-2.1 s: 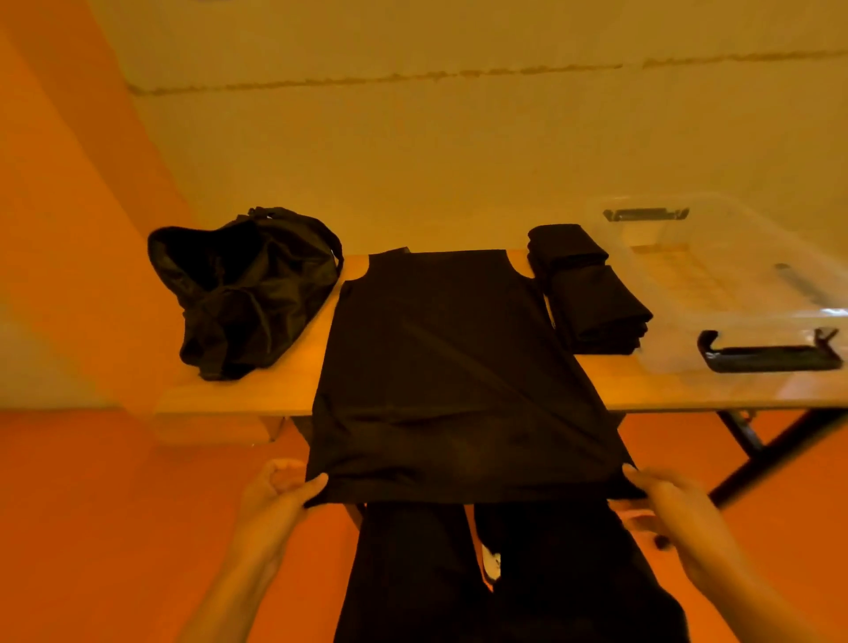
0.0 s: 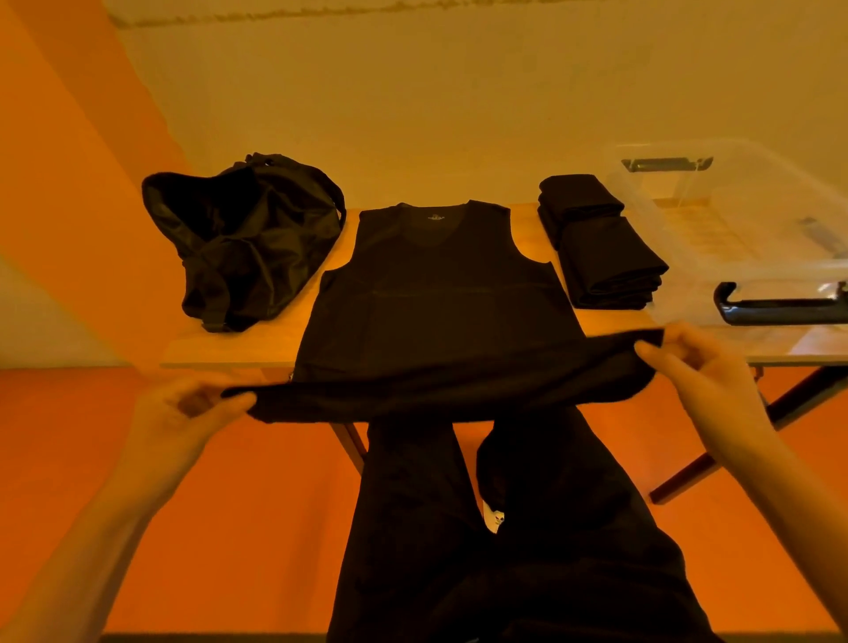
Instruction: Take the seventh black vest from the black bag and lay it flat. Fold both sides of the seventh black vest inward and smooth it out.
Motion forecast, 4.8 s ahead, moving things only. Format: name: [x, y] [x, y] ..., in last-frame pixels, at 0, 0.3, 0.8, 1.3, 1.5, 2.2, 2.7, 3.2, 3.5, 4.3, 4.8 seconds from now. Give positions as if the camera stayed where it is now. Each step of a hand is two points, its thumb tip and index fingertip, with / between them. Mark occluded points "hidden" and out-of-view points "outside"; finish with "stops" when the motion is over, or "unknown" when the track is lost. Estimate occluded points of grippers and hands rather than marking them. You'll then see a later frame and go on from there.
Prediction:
black sleeveless vest: [440, 325] [434, 294] [442, 274] [440, 278] [439, 278] [441, 294] [444, 299] [437, 306] [420, 294] [415, 295] [409, 292]
left hand: [259, 397]/[257, 385] [281, 271]/[281, 272] [322, 208]/[320, 213] [330, 204]/[326, 208] [351, 223]/[341, 211] [408, 336]/[387, 302] [353, 287]/[341, 276] [393, 347]/[390, 319] [332, 310]/[321, 310] [327, 319]/[320, 330] [322, 320]/[316, 337]
right hand: [641, 344]/[652, 364] [595, 252]/[602, 263] [570, 197]/[578, 219] [546, 201]/[558, 216] [535, 213]/[545, 200] [503, 331]/[511, 302] [392, 221]/[389, 216] [365, 225]/[371, 226] [347, 241]/[347, 239] [350, 263]/[355, 261] [344, 246]/[342, 246]

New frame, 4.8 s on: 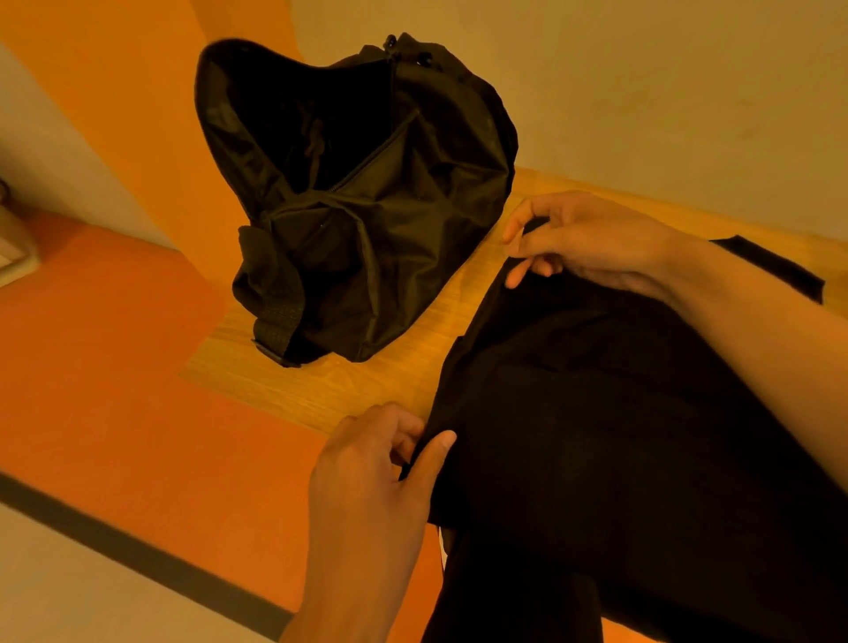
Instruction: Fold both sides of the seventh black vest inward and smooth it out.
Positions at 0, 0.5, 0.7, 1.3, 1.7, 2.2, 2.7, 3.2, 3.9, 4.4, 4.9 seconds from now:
black sleeveless vest: [636, 418] [618, 415] [618, 417] [654, 427] [676, 428] [668, 429] [679, 427] [700, 446] [663, 428] [655, 423] [617, 425]
left hand: [457, 435]/[434, 451] [422, 457]/[409, 483] [406, 459]/[403, 487] [407, 458]/[394, 459] [571, 347]/[549, 265] [557, 338]/[513, 268] outside outside [529, 377]/[492, 304] [579, 348]/[536, 276] [578, 223]/[572, 210]
right hand: [508, 251]/[504, 250] [483, 257]/[488, 258] [472, 267]/[486, 263] [751, 406]/[757, 355] [782, 473]/[800, 410] [800, 480]/[813, 418] outside outside [748, 354]/[767, 306] [746, 359]/[758, 304] [757, 262]/[769, 256]

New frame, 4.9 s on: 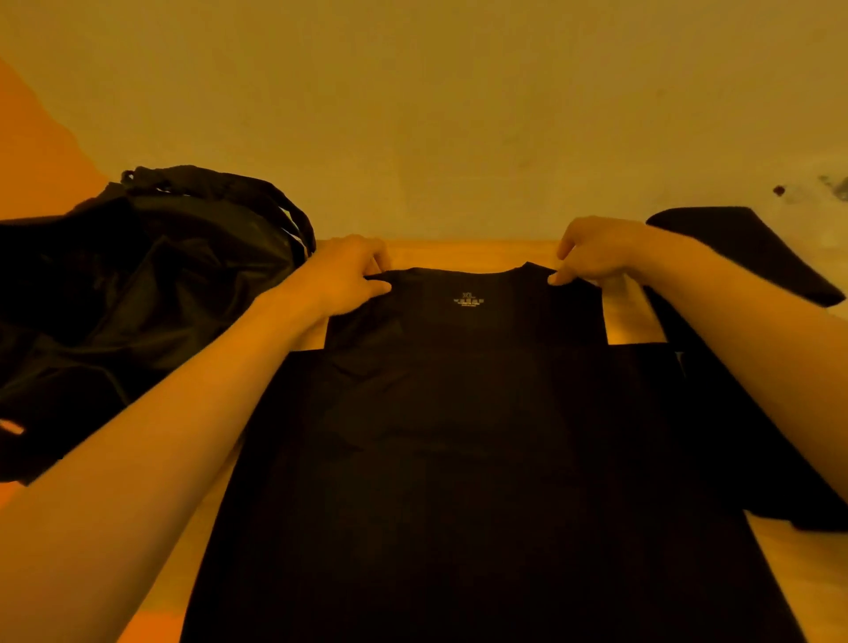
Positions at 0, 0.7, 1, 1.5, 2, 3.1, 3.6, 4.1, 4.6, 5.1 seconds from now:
black sleeveless vest: [477, 464] [476, 463] [475, 462] [480, 479] [479, 495] [473, 486] [476, 494] [471, 500] [464, 515] [488, 488]
left hand: [388, 283]/[384, 272] [387, 266]/[373, 272] [384, 249]/[375, 256] [369, 313]/[367, 309] [364, 435]/[369, 421] [437, 380]/[411, 310] [371, 477]/[291, 411] [351, 541]/[291, 469] [347, 553]/[287, 462] [315, 422]/[295, 361]
right hand: [547, 279]/[562, 269] [547, 272]/[549, 273] [552, 262]/[553, 262] [574, 320]/[578, 305] [586, 428]/[571, 421] [493, 366]/[501, 309] [364, 342]/[370, 293] [310, 336]/[322, 293] [280, 339]/[300, 300] [349, 414]/[355, 396]

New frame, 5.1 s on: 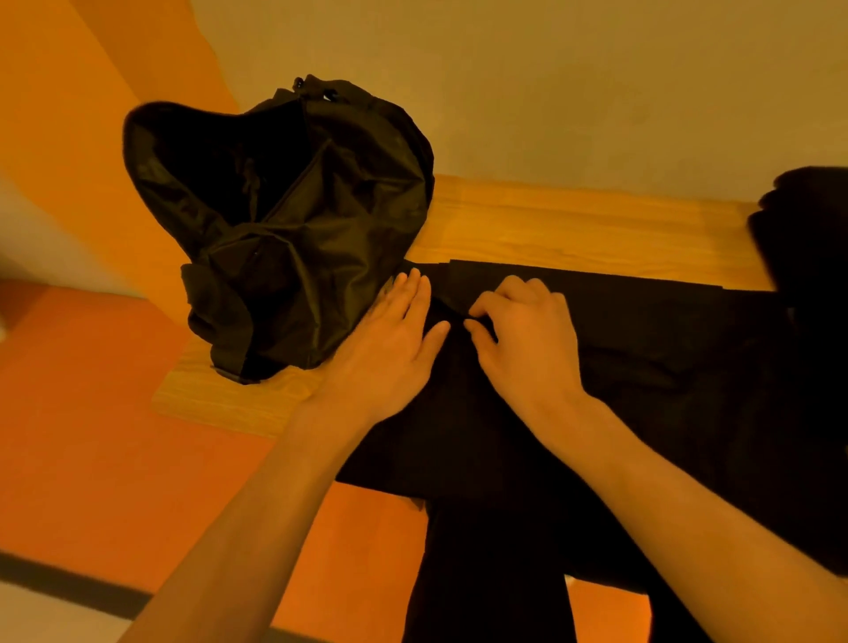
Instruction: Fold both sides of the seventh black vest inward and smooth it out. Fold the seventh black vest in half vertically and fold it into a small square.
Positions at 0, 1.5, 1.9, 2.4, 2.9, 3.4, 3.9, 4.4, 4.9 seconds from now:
black sleeveless vest: [596, 398] [592, 402] [613, 393] [605, 405] [604, 424] [629, 486] [607, 407] [589, 369] [600, 377]
left hand: [441, 323]/[422, 271] [745, 365]/[760, 310] [696, 459]/[696, 346] [386, 490]/[436, 414] [320, 470]/[351, 449] [321, 530]/[337, 479] [351, 338]/[352, 331] [376, 290]/[374, 276] [439, 308]/[425, 273]
right hand: [469, 322]/[474, 307] [742, 477]/[779, 420] [718, 554]/[764, 446] [809, 564]/[813, 491] outside outside outside [826, 322]/[827, 314] [808, 329]/[807, 309]

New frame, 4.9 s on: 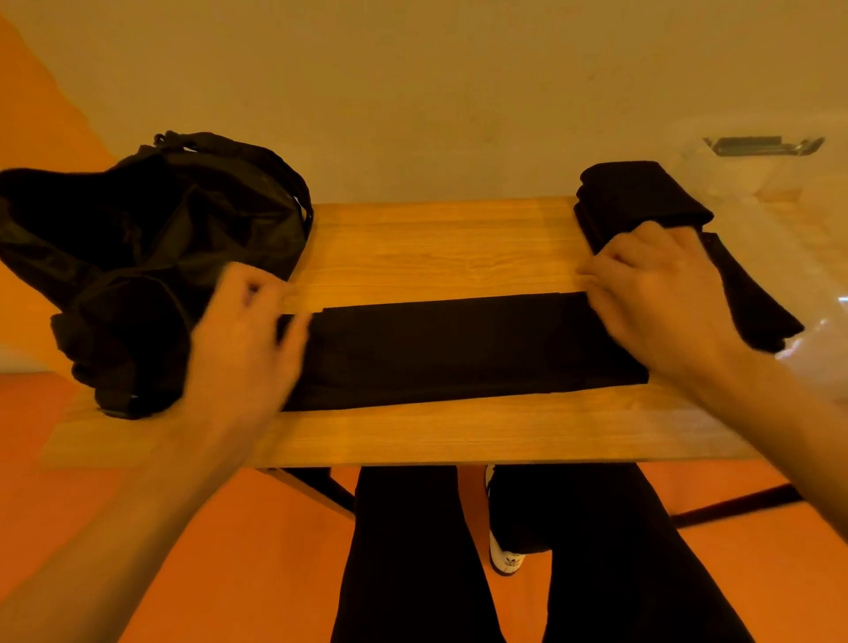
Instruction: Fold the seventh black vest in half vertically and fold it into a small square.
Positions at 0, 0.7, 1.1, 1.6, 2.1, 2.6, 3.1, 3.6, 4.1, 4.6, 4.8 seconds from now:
black sleeveless vest: [450, 351] [444, 394] [450, 394] [454, 393] [427, 396] [426, 395] [422, 390] [427, 388] [426, 386] [448, 390] [450, 391]
left hand: [306, 317]/[291, 289] [386, 417]/[345, 347] [298, 405]/[258, 356] [248, 411]/[238, 415] [243, 408]/[234, 436] [234, 391]/[222, 410] [285, 346]/[285, 340] [283, 330]/[273, 335] [290, 327]/[277, 317] [366, 384]/[343, 322] [356, 390]/[331, 327]
right hand: [593, 286]/[591, 271] [501, 423]/[518, 354] [522, 421]/[527, 351] [300, 353]/[300, 332] [258, 342]/[264, 340] [315, 304]/[313, 304] [527, 343]/[523, 332] [535, 334]/[532, 329] [537, 333]/[539, 316] [548, 376]/[558, 314] [552, 385]/[550, 324]

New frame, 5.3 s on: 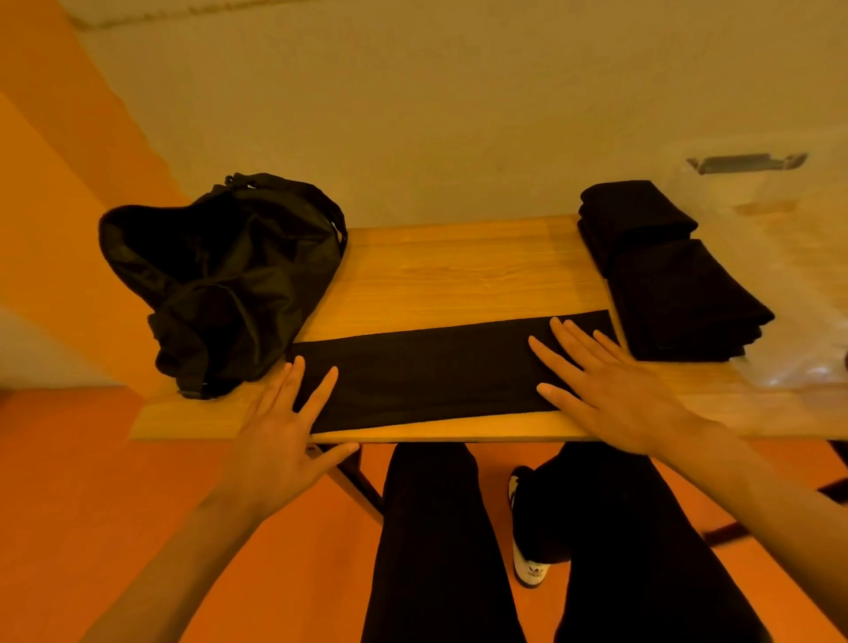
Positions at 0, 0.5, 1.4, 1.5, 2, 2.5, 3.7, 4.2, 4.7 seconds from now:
black sleeveless vest: [453, 371] [444, 359] [450, 328] [447, 324] [445, 330] [445, 335] [453, 324] [454, 323] [449, 317]
left hand: [355, 437]/[332, 368] [358, 407]/[363, 348] [495, 436]/[451, 400] [475, 459]/[447, 386] [365, 438]/[383, 413] [370, 444]/[394, 419] [413, 321]/[414, 316] [410, 320]/[399, 313] [457, 377]/[446, 335]
right hand: [550, 383]/[532, 334] [509, 321]/[536, 288] [446, 246]/[430, 225] [446, 246]/[434, 219] [482, 455]/[467, 428] [487, 441]/[472, 424] [485, 318]/[492, 332] [484, 322]/[498, 333] [463, 380]/[480, 334]

